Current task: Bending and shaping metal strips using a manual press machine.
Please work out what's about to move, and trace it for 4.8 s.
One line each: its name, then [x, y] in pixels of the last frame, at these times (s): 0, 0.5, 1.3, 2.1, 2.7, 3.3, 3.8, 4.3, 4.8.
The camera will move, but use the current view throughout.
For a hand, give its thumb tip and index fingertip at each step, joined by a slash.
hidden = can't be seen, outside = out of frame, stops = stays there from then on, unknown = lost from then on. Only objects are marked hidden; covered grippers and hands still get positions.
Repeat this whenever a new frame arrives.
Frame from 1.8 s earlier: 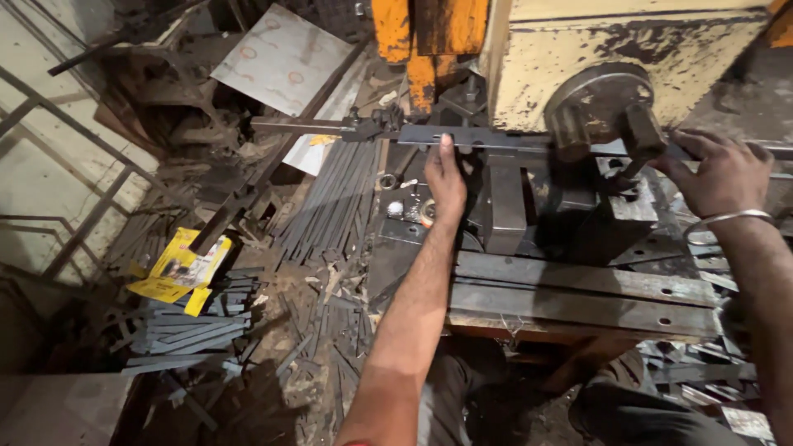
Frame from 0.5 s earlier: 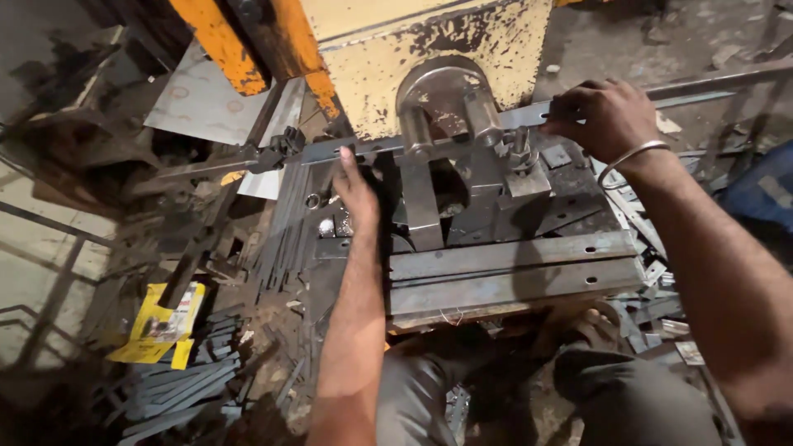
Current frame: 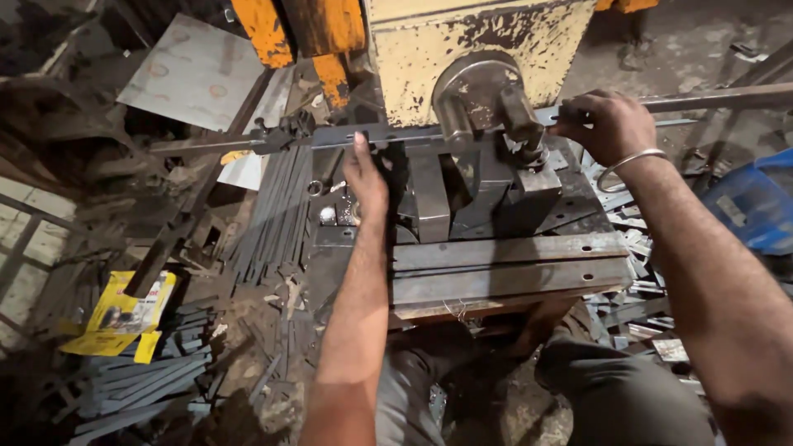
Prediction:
flat steel strip with holes: [444, 130] [451, 134] [456, 127] [467, 156] [533, 111] [532, 98] [523, 115] hidden hidden
left hand: [356, 139]/[379, 146] [356, 143]/[375, 146] [347, 145]/[361, 142] [378, 209]/[351, 206] [537, 191]/[454, 156] [534, 203]/[483, 163] [554, 202]/[499, 153] [462, 215]/[438, 193] [338, 295]/[340, 279]
right hand: [550, 134]/[566, 117] [585, 168]/[585, 163] [456, 280]/[470, 251] [464, 277]/[473, 247] [478, 268]/[473, 244] [480, 266]/[467, 241] [477, 266]/[468, 244] [470, 274]/[475, 248] [468, 270]/[475, 235]

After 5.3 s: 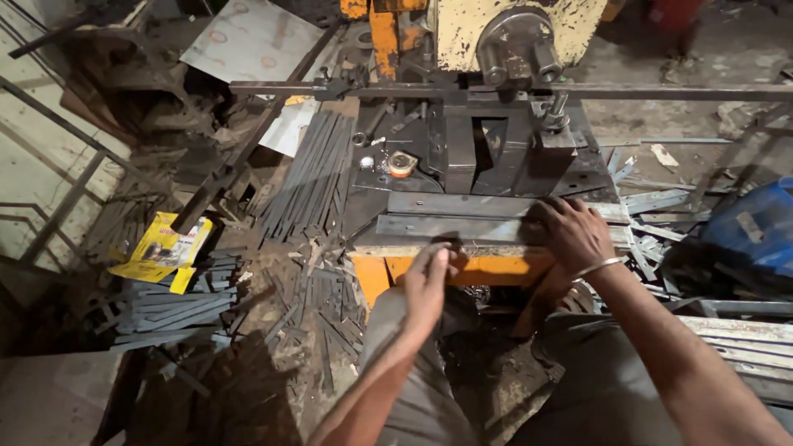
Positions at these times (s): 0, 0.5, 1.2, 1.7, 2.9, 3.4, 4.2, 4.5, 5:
flat steel strip with holes: [506, 207] [503, 208] [504, 204] [487, 150] [476, 75] [474, 76] [475, 71] stops
left hand: [442, 253]/[449, 248] [442, 260]/[448, 254] [453, 234]/[461, 232] [413, 139]/[429, 145] [413, 86]/[423, 98] [411, 85]/[419, 94] [403, 84]/[412, 90] [398, 85]/[406, 91] [391, 89]/[402, 100]
right hand: [535, 230]/[536, 210] [538, 221]/[541, 212] [525, 210]/[541, 198] [553, 185]/[562, 151] [558, 102]/[570, 86] [576, 108]/[593, 95] [567, 100]/[583, 85] [560, 97]/[575, 80] [553, 94]/[567, 75]

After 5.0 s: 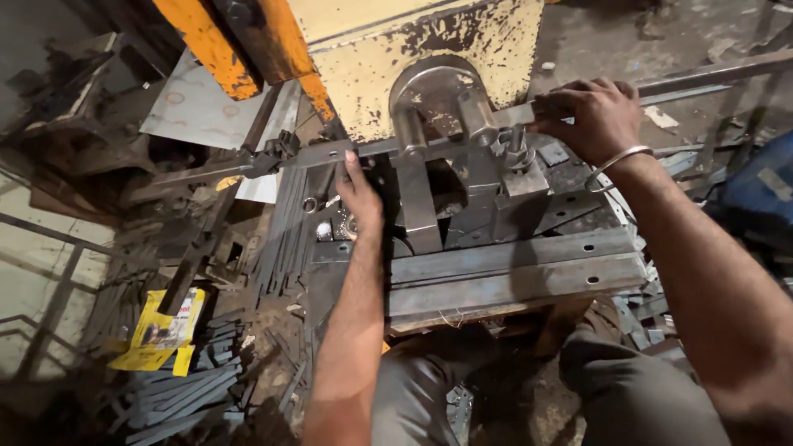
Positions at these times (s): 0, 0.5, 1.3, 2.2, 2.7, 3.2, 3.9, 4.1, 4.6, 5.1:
flat steel strip with holes: [436, 136] [431, 142] [433, 141] [430, 146] [440, 139] [433, 130] [398, 141] [423, 135] [463, 109] hidden
left hand: [348, 155]/[364, 161] [343, 162]/[363, 168] [343, 154]/[361, 160] [346, 159]/[360, 162] [352, 157]/[362, 152] [334, 155]/[346, 147] [285, 189]/[286, 173] [324, 198]/[299, 202] [446, 163]/[421, 139] [399, 220]/[385, 206]
right hand: [532, 130]/[544, 103] [532, 132]/[544, 107] [540, 140]/[557, 115] [536, 141]/[544, 115] [552, 231]/[551, 218] [462, 305]/[461, 255] [462, 281]/[463, 247] [465, 278]/[466, 243] [462, 273]/[466, 244] [455, 279]/[454, 248]

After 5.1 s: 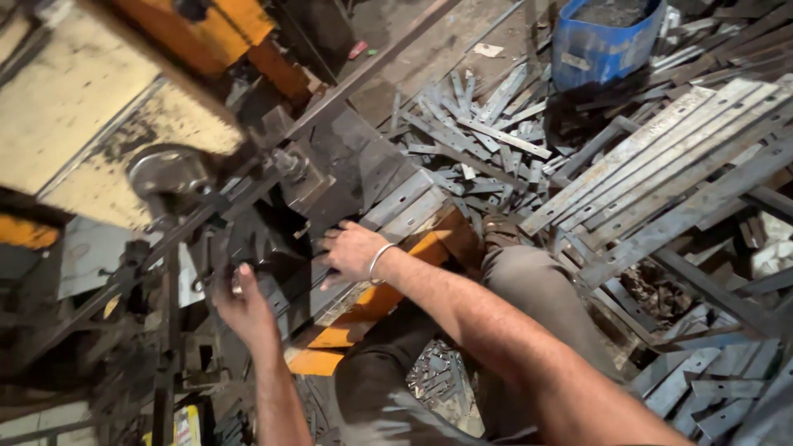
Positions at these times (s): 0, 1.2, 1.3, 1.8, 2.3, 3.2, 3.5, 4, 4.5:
flat steel strip with holes: [372, 260] [283, 232] [259, 211] [241, 161] [237, 156] [245, 155] [228, 160] stops
left hand: [245, 266]/[233, 258] [191, 273]/[229, 261] [172, 253]/[201, 244] [170, 195]/[191, 185] [162, 187]/[191, 186] [160, 192]/[192, 188] [154, 199]/[181, 193] [150, 204]/[178, 197] [154, 208]/[185, 200]
right hand: [326, 293]/[322, 265] [311, 234]/[305, 193] [315, 202]/[320, 170] [301, 132]/[300, 107] [302, 131]/[303, 108] [319, 129]/[326, 101] [295, 127]/[301, 103] [289, 132]/[293, 107] [288, 135]/[296, 109]

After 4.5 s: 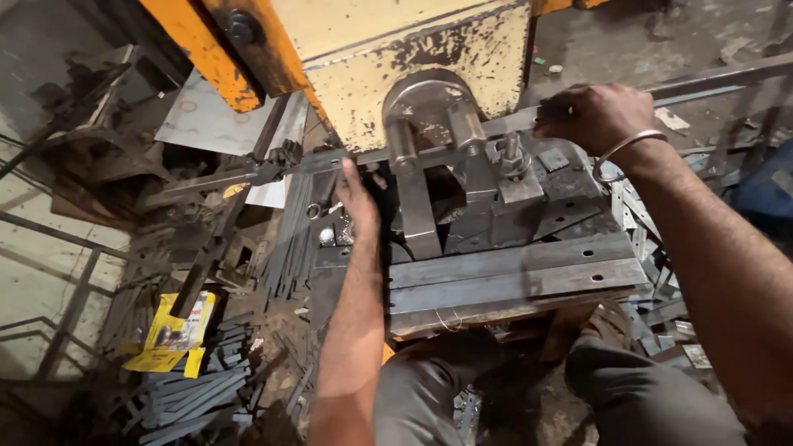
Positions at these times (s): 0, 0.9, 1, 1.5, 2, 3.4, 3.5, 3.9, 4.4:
flat steel strip with holes: [434, 140] [427, 143] [428, 142] [437, 135] [438, 137] [532, 102] [497, 124] hidden hidden
left hand: [344, 162]/[368, 163] [347, 157]/[372, 163] [346, 157]/[368, 161] [352, 158]/[373, 161] [344, 160]/[372, 162] [496, 191]/[443, 156] [505, 186]/[449, 151] [414, 265]/[373, 241] [343, 317]/[343, 301]
right hand: [532, 137]/[547, 111] [537, 134]/[546, 108] [535, 134]/[544, 109] [469, 298]/[473, 271] [451, 303]/[457, 259] [459, 296]/[468, 254] [464, 296]/[469, 254] [462, 298]/[472, 258] [520, 280]/[528, 246]

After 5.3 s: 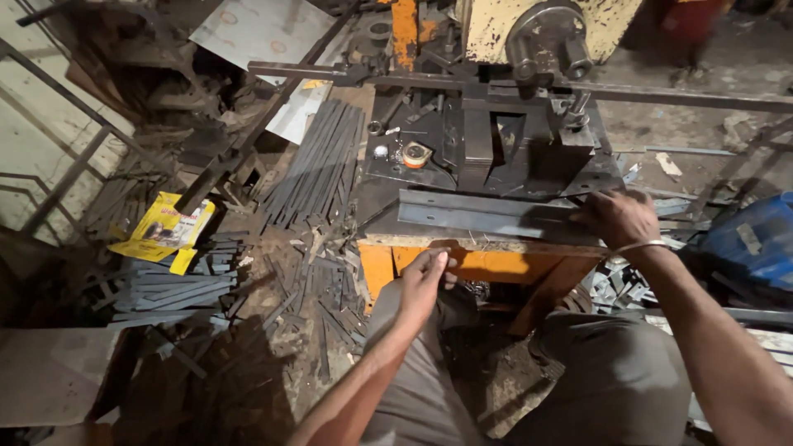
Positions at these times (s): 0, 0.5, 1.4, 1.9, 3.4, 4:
flat steel strip with holes: [520, 207] [493, 174] [487, 83] [499, 81] [481, 77] [478, 77]
left hand: [442, 256]/[447, 252] [421, 156]/[432, 163] [403, 74]/[409, 82] [405, 70]/[424, 80] [399, 81]/[411, 86] [396, 84]/[408, 90]
right hand: [573, 217]/[592, 209] [580, 205]/[594, 181] [578, 102]/[589, 84] [585, 101]/[605, 91] [575, 91]/[590, 74] [569, 94]/[586, 78]

